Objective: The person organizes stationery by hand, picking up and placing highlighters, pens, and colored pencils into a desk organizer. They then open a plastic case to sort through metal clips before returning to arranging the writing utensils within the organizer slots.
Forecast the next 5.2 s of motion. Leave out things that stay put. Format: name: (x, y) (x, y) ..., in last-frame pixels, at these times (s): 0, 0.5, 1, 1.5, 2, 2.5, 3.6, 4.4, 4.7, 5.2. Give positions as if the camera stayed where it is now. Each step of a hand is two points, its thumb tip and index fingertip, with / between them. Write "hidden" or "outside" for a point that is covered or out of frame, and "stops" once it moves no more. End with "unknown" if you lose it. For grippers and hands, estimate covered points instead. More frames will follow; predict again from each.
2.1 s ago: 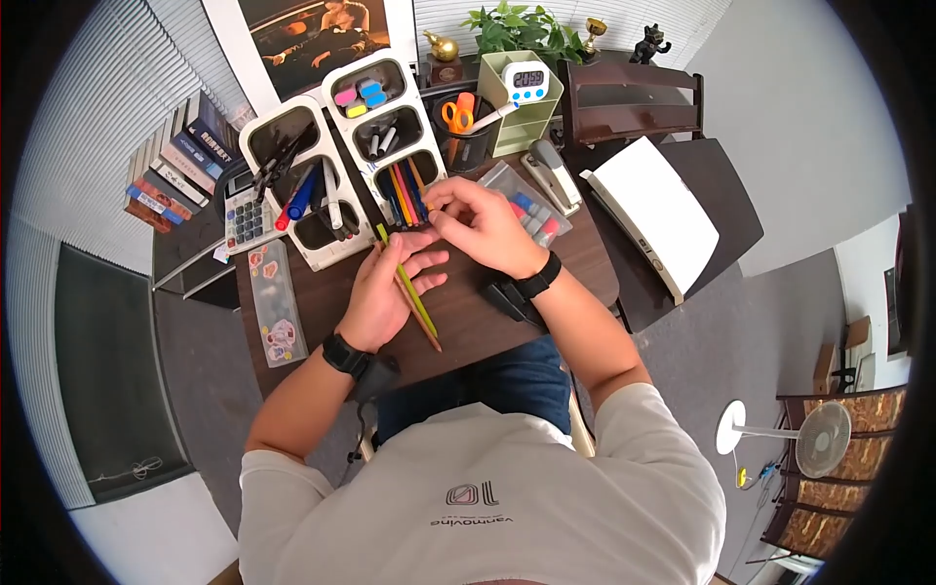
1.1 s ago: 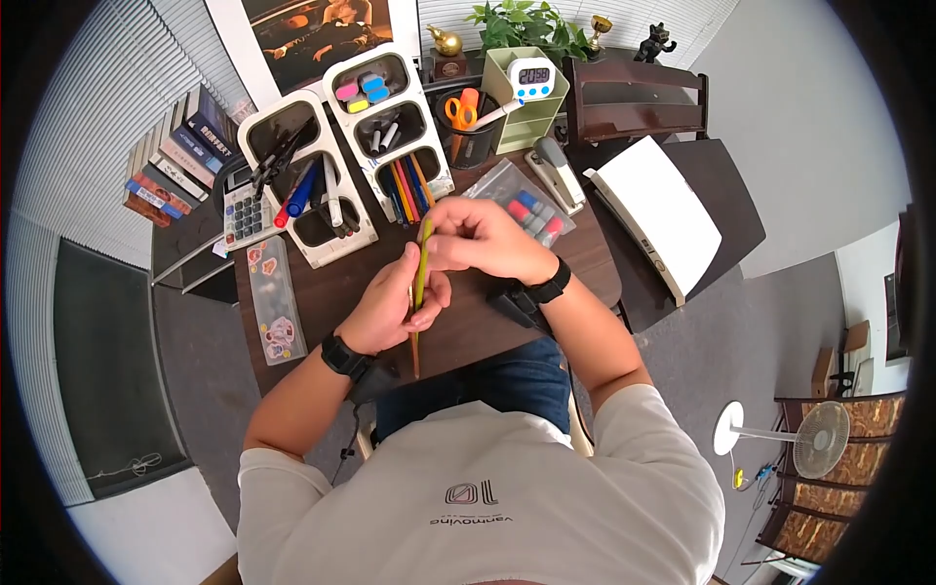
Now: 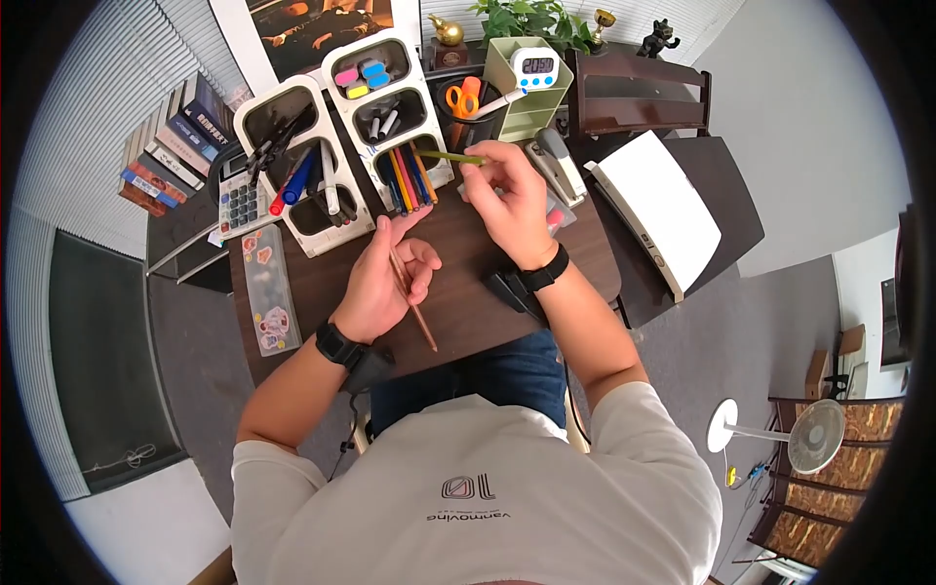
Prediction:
olive green pencil: (453, 156) (428, 173) (427, 173) (427, 173) (427, 173) (427, 173) (427, 173) hidden hidden hidden
reddish brown pencil: (414, 301) (414, 305) (410, 318) (491, 158) (441, 164) (443, 161) (430, 172) hidden hidden hidden
left hand: (378, 214)/(430, 209) (386, 217)/(441, 222) (451, 289)/(461, 293) (455, 295)/(464, 298) (403, 228)/(438, 225) (388, 225)/(412, 204) (393, 228)/(423, 208) (383, 225)/(421, 203) (379, 224)/(423, 202) (384, 219)/(438, 219)
right hand: (465, 173)/(470, 154) (447, 195)/(439, 173) (425, 256)/(424, 248) (542, 129)/(528, 131) (459, 179)/(462, 164) (458, 177)/(464, 167) (443, 192)/(449, 186) (440, 192)/(429, 166) (441, 190)/(428, 165) (424, 189)/(392, 178)

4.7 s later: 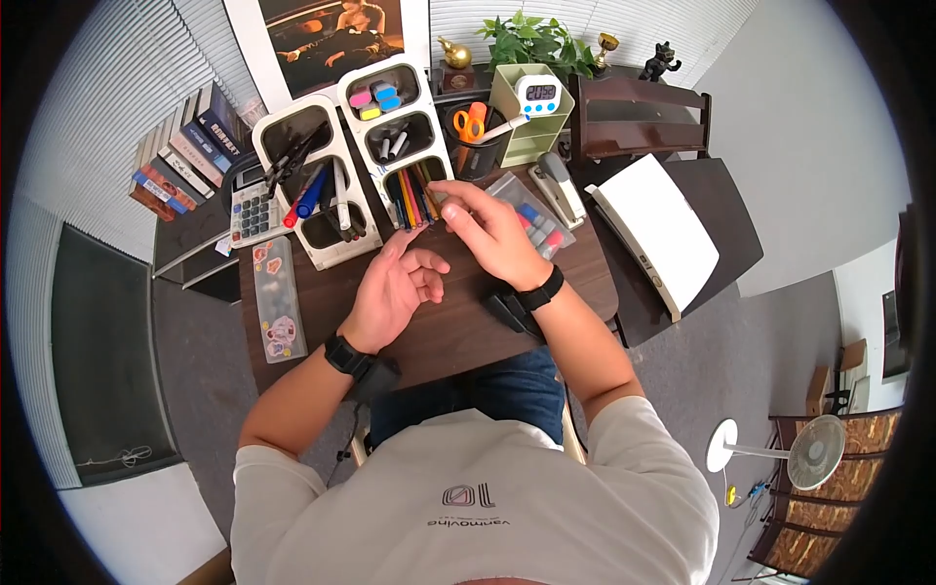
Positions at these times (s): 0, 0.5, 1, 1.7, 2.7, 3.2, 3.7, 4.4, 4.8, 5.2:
left hand: (387, 240)/(429, 221) (392, 236)/(443, 237) (382, 238)/(402, 228) (392, 241)/(419, 241) (380, 237)/(411, 237) (379, 238)/(405, 233) (381, 240)/(390, 216) (394, 242)/(420, 249) (397, 244)/(424, 252) (386, 238)/(424, 272)
right hand: (447, 210)/(435, 186) (430, 209)/(401, 198) (428, 199)/(394, 199) (433, 200)/(407, 190) (425, 206)/(391, 205) (424, 209)/(391, 202) (426, 207)/(393, 199) (424, 210)/(399, 209) (421, 213)/(398, 215) (439, 227)/(422, 234)

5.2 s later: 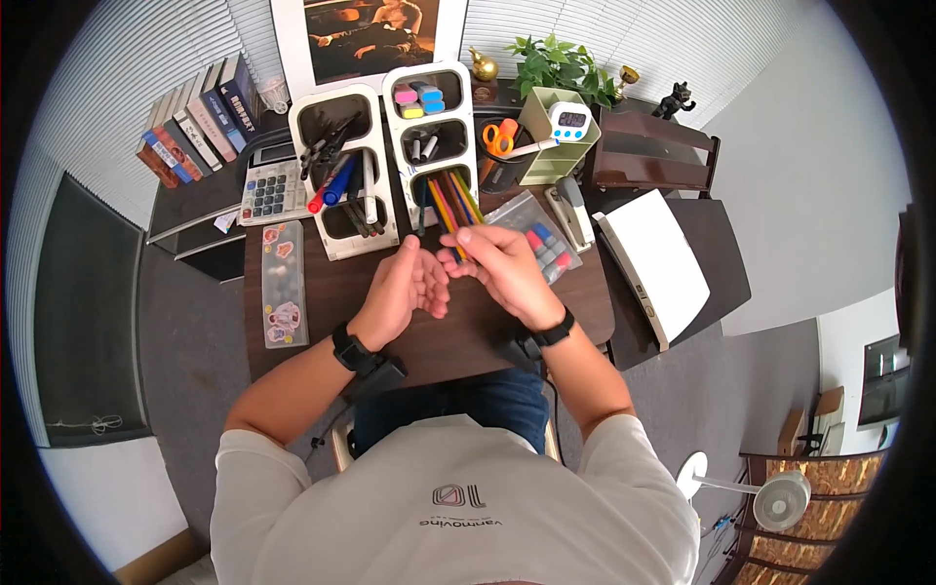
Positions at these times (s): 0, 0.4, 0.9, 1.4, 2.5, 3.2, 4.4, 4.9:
olive green pencil: (467, 200) (490, 265) (412, 245) (426, 245) hidden (409, 244) stops
dark green pencil: (421, 209) (421, 209) (421, 209) (449, 226) hidden hidden (405, 256) hidden
navy blue pencil: hidden hidden hidden (407, 253) (424, 276) (478, 213) (438, 215) (438, 215)
orange pencil: hidden hidden hidden hidden hidden hidden (413, 259) (455, 266)
bright blue pencil: hidden (478, 268) (399, 281) hidden hidden hidden hidden (430, 270)
bunch of colored pencils: (453, 215) (467, 270) (403, 258) (418, 257) (441, 254) (400, 254) (405, 257) (414, 255)
left hand: (409, 238)/(441, 276) (454, 273)/(475, 290) (425, 255)/(432, 263) (440, 260)/(443, 269) (464, 286)/(465, 280) (429, 256)/(431, 257) (417, 246)/(431, 264) (432, 251)/(441, 260)
right hand: (464, 234)/(444, 239) (457, 339)/(447, 335) (465, 274)/(452, 267) (473, 280)/(463, 266) (456, 307)/(460, 297) (515, 233)/(516, 221) (441, 311)/(446, 294) (477, 300)/(475, 291)

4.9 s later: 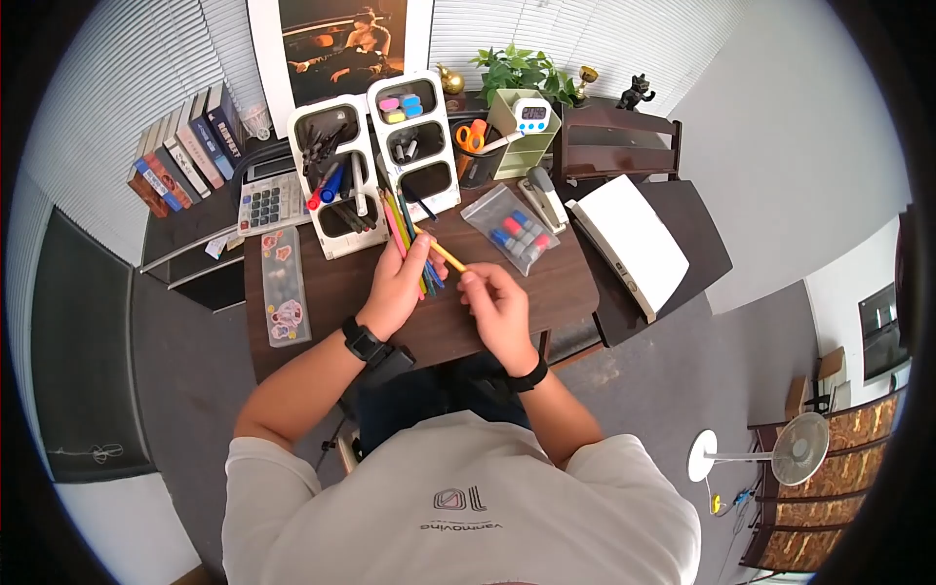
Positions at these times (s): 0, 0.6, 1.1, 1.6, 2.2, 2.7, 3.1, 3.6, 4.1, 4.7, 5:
olive green pencil: (404, 234) (398, 235) (396, 233) (393, 228) (403, 239) (419, 245) (401, 234) (396, 232) (395, 232) (413, 237) (413, 239)
dark green pencil: hidden hidden hidden (403, 229) (411, 232) (469, 199) (503, 172) (459, 200) (433, 205) (425, 196) (425, 196)
orange pencil: (443, 253) (447, 198) (421, 202) stops
bright blue pencil: (421, 254) (412, 245) (405, 238) (414, 220) (425, 229) (466, 199) (427, 193) (415, 182) (415, 183) (456, 194) (512, 154)
left hand: (422, 237)/(430, 245) (412, 228)/(424, 231) (408, 225)/(423, 227) (408, 222)/(426, 224) (424, 235)/(437, 249) (440, 252)/(445, 259) (424, 236)/(433, 247) (416, 232)/(428, 241) (416, 233)/(427, 242) (430, 242)/(439, 251) (434, 247)/(445, 252)
right hand: (467, 278)/(464, 271) (469, 218)/(468, 202) (436, 189)/(440, 180) (459, 192)/(457, 189) (445, 229)/(443, 224) (460, 204)/(458, 211) (471, 185)/(461, 192) (476, 222)/(491, 224) (452, 218)/(442, 197) (449, 233)/(433, 220) (482, 176)/(466, 172)

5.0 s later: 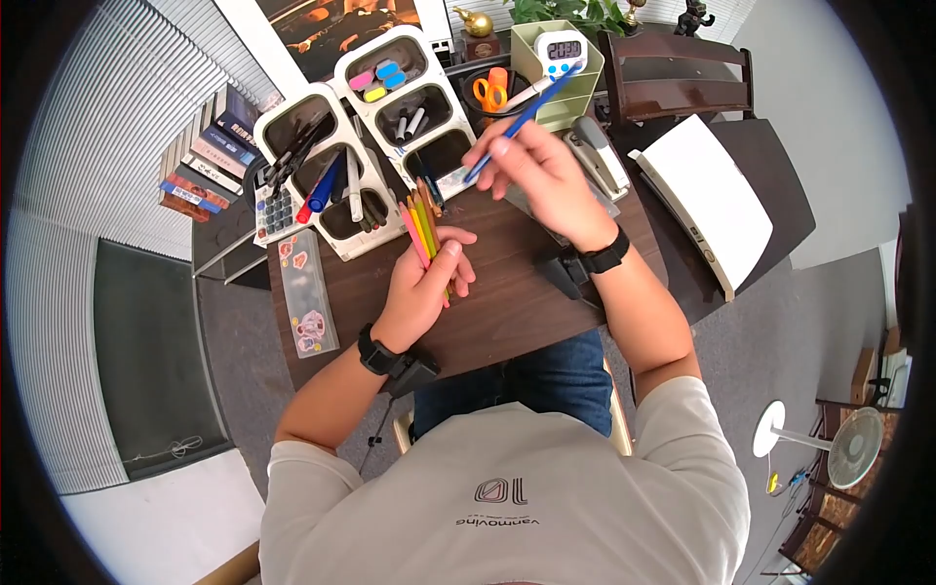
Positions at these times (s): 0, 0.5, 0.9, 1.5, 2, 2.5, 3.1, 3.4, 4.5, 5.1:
olive green pencil: (427, 234) (406, 231) (414, 231) (419, 231) (443, 237) (433, 237) (427, 235) (424, 232) (439, 237) (431, 234)
reddish brown pencil: hidden (406, 216) (416, 222) (425, 223) (448, 231) (501, 152) (478, 159) (434, 173) hidden hidden
bright blue pencil: (521, 121) (485, 191) (444, 178) (423, 183) stops
dark brown pencil: hidden hidden hidden hidden hidden hidden hidden hidden (446, 219) (504, 138)
left hand: (452, 243)/(469, 243) (429, 228)/(449, 228) (436, 234)/(453, 237) (440, 236)/(459, 239) (462, 250)/(479, 251) (455, 245)/(472, 249) (450, 242)/(468, 244) (448, 242)/(466, 244) (459, 251)/(470, 256) (452, 245)/(472, 247)
right hand: (492, 151)/(473, 147) (501, 200)/(490, 203) (454, 217)/(440, 180) (458, 217)/(445, 193) (457, 228)/(450, 225) (477, 202)/(462, 198) (505, 175)/(500, 157) (462, 201)/(454, 185) (451, 246)/(453, 239) (479, 192)/(463, 178)

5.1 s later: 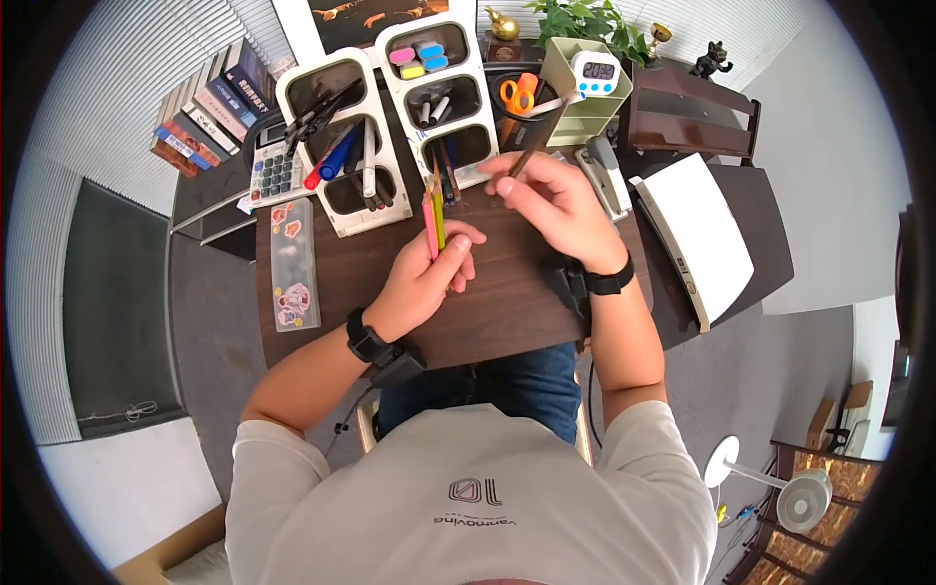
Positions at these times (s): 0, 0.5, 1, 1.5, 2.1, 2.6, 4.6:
olive green pencil: (440, 222) (440, 224) (439, 223) (440, 224) (440, 224) (456, 218) (492, 158)
dark brown pencil: (537, 142) (508, 161) (469, 181) (461, 171) stops
right hand: (500, 189)/(486, 173) (532, 180)/(527, 154) (489, 203)/(473, 174) (482, 207)/(468, 170) (477, 219)/(468, 189) (471, 239)/(462, 228) (505, 179)/(499, 156)

